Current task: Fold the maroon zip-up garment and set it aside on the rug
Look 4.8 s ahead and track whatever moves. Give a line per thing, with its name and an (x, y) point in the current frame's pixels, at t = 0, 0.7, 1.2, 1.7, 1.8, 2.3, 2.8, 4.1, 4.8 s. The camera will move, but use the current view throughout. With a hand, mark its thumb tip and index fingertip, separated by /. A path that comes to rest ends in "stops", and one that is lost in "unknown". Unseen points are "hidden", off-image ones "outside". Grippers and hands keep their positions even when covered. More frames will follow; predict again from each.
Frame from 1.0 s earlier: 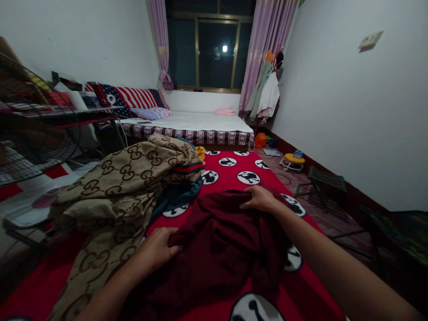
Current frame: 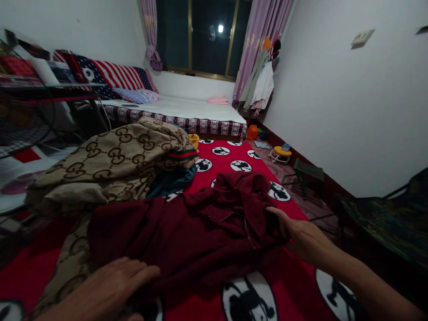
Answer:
maroon zip-up garment: (197, 234) (196, 233) (195, 232) (204, 231) (203, 232) (202, 230) (202, 236) (200, 220) (193, 214)
right hand: (290, 237)/(266, 208) (265, 253)/(257, 248) (272, 173)/(268, 169) (283, 229)/(282, 228) (259, 227)/(255, 212) (259, 193)/(260, 196) (254, 221)/(248, 223) (238, 183)/(241, 174) (204, 190)/(202, 186)

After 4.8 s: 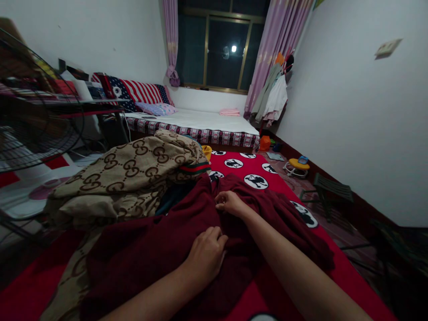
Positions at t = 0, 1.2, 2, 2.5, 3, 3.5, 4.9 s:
maroon zip-up garment: (204, 236) (207, 256) (225, 265) (239, 260) (244, 196) (249, 197) (240, 208)
left hand: (224, 250)/(228, 243) outside (218, 257)/(225, 237) (232, 206)/(235, 205) (212, 172)/(214, 172) (230, 223)/(247, 204) (215, 177)/(221, 175)
right hand: (216, 207)/(214, 203) (233, 200)/(230, 202) (247, 207)/(255, 192) (275, 239)/(271, 240) (259, 165)/(260, 148) (271, 219)/(269, 216) (297, 164)/(290, 163)

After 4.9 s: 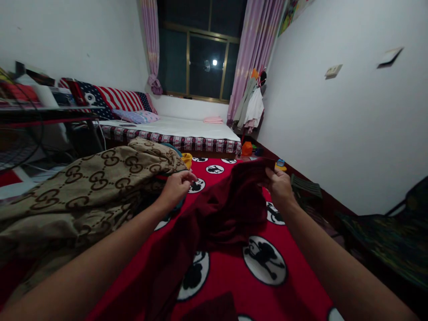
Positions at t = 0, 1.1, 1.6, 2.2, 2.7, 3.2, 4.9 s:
maroon zip-up garment: (217, 212) (206, 249) (208, 234) (223, 250) (212, 203) (212, 210) (182, 221)
beige garment with brown pattern: (97, 187) (97, 187) (97, 187) (97, 187) (97, 187) (97, 187) (129, 178)
left hand: (191, 184)/(198, 182) (177, 237)/(180, 241) unknown
right hand: (264, 168)/(259, 166) (241, 204)/(250, 189) (303, 187)/(299, 184) (290, 177)/(288, 175) (244, 234)/(235, 210) (260, 217)/(252, 217) (172, 163)/(170, 160)

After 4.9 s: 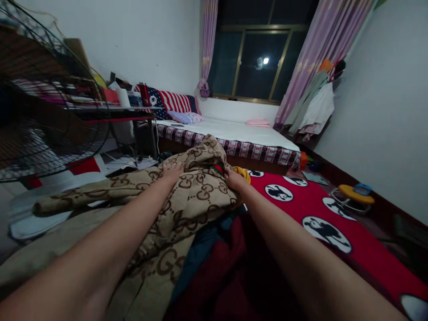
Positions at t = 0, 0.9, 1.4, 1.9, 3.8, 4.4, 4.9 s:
maroon zip-up garment: (234, 272) (234, 272) (234, 272) outside (301, 283) (298, 265) outside
beige garment with brown pattern: (177, 196) (151, 204) (155, 221) hidden hidden hidden hidden
dark teal garment: (204, 245) (196, 263) (187, 280) (227, 274) stops
left hand: (189, 178)/(189, 171) (158, 224)/(195, 214) (155, 263)/(178, 254) outside outside outside unknown

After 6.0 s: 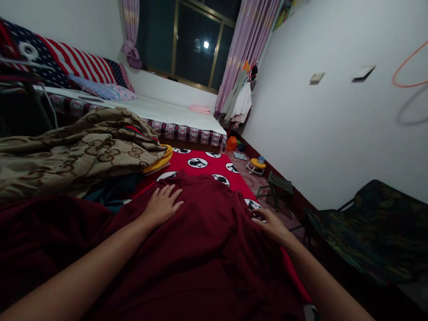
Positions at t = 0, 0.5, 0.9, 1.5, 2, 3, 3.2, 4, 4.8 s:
maroon zip-up garment: (197, 243) (191, 250) (172, 241) (170, 259) (182, 255) (198, 226) (199, 212) (186, 217) (189, 215)
left hand: (182, 202)/(182, 191) (183, 202)/(182, 190) (172, 189)/(176, 186) (172, 199)/(179, 195) (174, 202)/(180, 196) (178, 163)/(177, 161) (180, 159)/(179, 153) (167, 254)/(175, 254) (120, 259)/(143, 233)
right hand: (255, 222)/(252, 216) (248, 229)/(246, 219) outside (281, 202)/(272, 189) (257, 287)/(243, 273) (230, 167)/(229, 169) (228, 164)/(228, 160) (240, 308)/(243, 295) (232, 247)/(224, 230)

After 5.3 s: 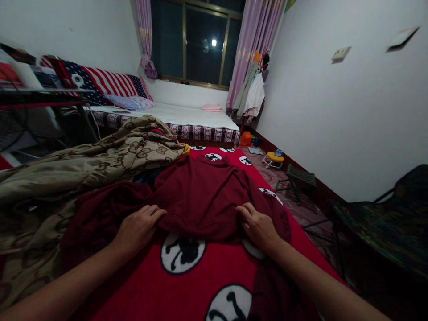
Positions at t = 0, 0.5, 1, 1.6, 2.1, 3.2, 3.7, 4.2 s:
maroon zip-up garment: (204, 198) (209, 195) (213, 204) (210, 201) (202, 200) (200, 202) hidden hidden
left hand: (155, 220)/(167, 215) (145, 218)/(163, 220) (206, 207)/(205, 208) (228, 203)/(226, 186) (226, 201)/(217, 185) (99, 209)/(102, 190) unknown
right hand: (248, 221)/(236, 209) (282, 225)/(268, 228) (253, 189)/(250, 190) (255, 174)/(255, 172) (211, 168)/(211, 162) (206, 192)/(206, 183) (206, 193)/(207, 184) (219, 183)/(215, 180)

